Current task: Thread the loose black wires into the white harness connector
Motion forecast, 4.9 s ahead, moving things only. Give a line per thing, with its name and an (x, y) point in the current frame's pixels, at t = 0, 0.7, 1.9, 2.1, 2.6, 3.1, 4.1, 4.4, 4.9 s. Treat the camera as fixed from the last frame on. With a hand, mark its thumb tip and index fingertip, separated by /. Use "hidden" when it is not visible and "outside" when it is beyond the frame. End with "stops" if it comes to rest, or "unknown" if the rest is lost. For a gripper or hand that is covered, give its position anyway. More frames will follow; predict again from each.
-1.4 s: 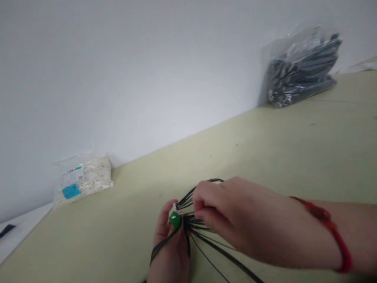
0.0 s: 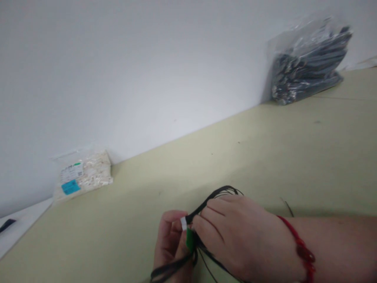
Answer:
black wire harness with white connectors: (192, 228) (186, 214) (189, 214) (191, 215) (191, 218) (189, 223) (189, 227) (190, 228) (193, 217)
left hand: (189, 219)/(180, 214) (184, 210)/(171, 200) (182, 207)/(175, 201) (185, 209)/(178, 201) (183, 206)/(182, 201) (176, 209)/(177, 202) (181, 220)/(173, 213) (186, 229)/(173, 218) unknown
right hand: (201, 233)/(201, 232) (213, 224)/(209, 228) (196, 221)/(203, 230) (203, 221)/(204, 227) (212, 200)/(203, 222) (216, 137)/(210, 159) (206, 231)/(208, 240) (212, 234)/(208, 243) (196, 232)/(205, 230)

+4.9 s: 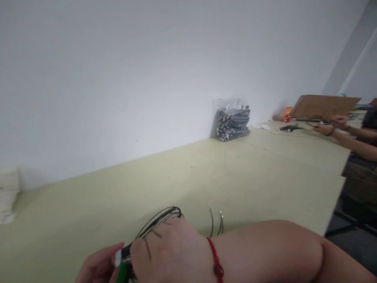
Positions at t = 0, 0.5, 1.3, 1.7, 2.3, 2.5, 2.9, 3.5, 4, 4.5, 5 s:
black wire harness with white connectors: (131, 250) (130, 253) (133, 249) (129, 255) (131, 252) (133, 254) (132, 249) (129, 258) stops
right hand: (131, 268)/(141, 262) (139, 249)/(144, 247) (182, 277)/outside (154, 270)/(155, 280) (144, 259)/(146, 265) (144, 257)/(144, 261) (160, 211)/(153, 222) (150, 249)/(149, 259) (144, 255)/(145, 260) (143, 256)/(145, 261) (146, 249)/(145, 258)

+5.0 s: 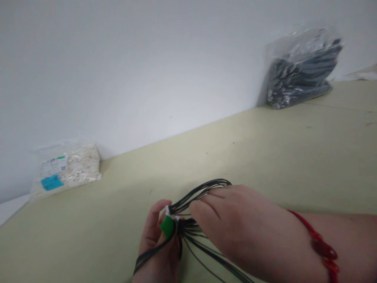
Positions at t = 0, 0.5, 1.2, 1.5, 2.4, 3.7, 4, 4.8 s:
black wire harness with white connectors: (185, 224) (186, 225) (184, 214) (185, 216) (192, 223) (186, 219) (186, 221) (181, 208)
left hand: (178, 213)/(166, 202) (183, 219)/(175, 209) (173, 203)/(167, 196) (174, 205)/(167, 198) (182, 208)/(177, 199) unknown
right hand: (201, 220)/(201, 228) (196, 237)/(198, 237) (256, 227)/(258, 239) (230, 267)/(226, 268) (258, 204)/(250, 209) (209, 221)/(209, 232) (206, 225)/(210, 237) (241, 223)/(238, 234)

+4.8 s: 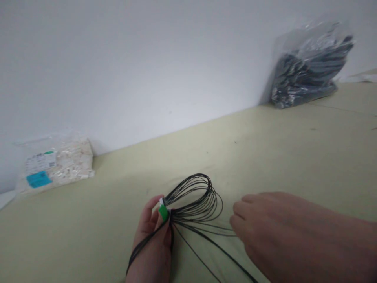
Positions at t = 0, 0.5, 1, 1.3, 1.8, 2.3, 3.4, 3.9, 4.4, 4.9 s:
black wire harness with white connectors: (180, 213) (183, 223) (184, 223) (182, 224) (187, 223) (184, 232) (187, 235) (187, 225) (185, 220) (187, 227)
left hand: (174, 207)/(162, 195) (173, 211)/(163, 205) (176, 211)/(164, 202) (173, 212)/(163, 203) (176, 211)/(165, 203) (177, 231)/(163, 216) (185, 234)/(173, 223) (180, 213)/(171, 203) (175, 210)/(167, 199) (180, 214)/(173, 203)
right hand: (247, 234)/(245, 247) (199, 235)/(198, 240) (208, 229)/(206, 246) (217, 237)/(203, 255) (234, 135)/(230, 140) (201, 252)/(208, 259) (198, 249)/(201, 253) (208, 223)/(207, 226) (222, 226)/(231, 238) (197, 233)/(200, 242)

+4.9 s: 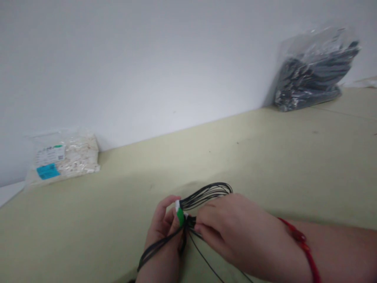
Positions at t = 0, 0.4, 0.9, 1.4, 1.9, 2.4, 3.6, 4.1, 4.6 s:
black wire harness with white connectors: (190, 219) (192, 217) (191, 220) (189, 225) (188, 226) (190, 224) (188, 216) (192, 219) (188, 224)
left hand: (183, 207)/(177, 197) (182, 203)/(175, 195) (180, 209)/(169, 200) (181, 219)/(164, 210) (179, 230)/(164, 217) (185, 227)/(174, 218) (182, 206)/(171, 197) (181, 206)/(169, 199) (181, 221)/(168, 208)
right hand: (200, 224)/(202, 233) (227, 207)/(217, 221) (209, 199)/(217, 207) (212, 235)/(215, 239) (211, 246)/(218, 249) (199, 236)/(204, 241) (222, 224)/(210, 241) (229, 147)/(212, 156) (208, 243)/(201, 244)

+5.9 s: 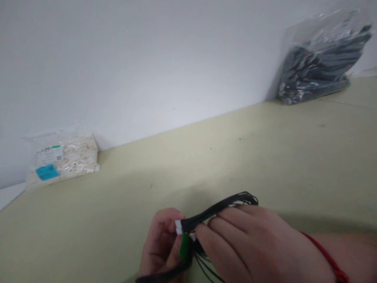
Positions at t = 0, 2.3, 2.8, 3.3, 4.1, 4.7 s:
black wire harness with white connectors: (192, 226) (191, 228) (195, 233) (194, 223) (187, 213) (186, 212)
right hand: (207, 235)/(204, 246) (207, 248)/(210, 249) (205, 248)/(215, 259) (201, 236)/(208, 245) (206, 230)/(201, 239) (232, 234)/(216, 247)

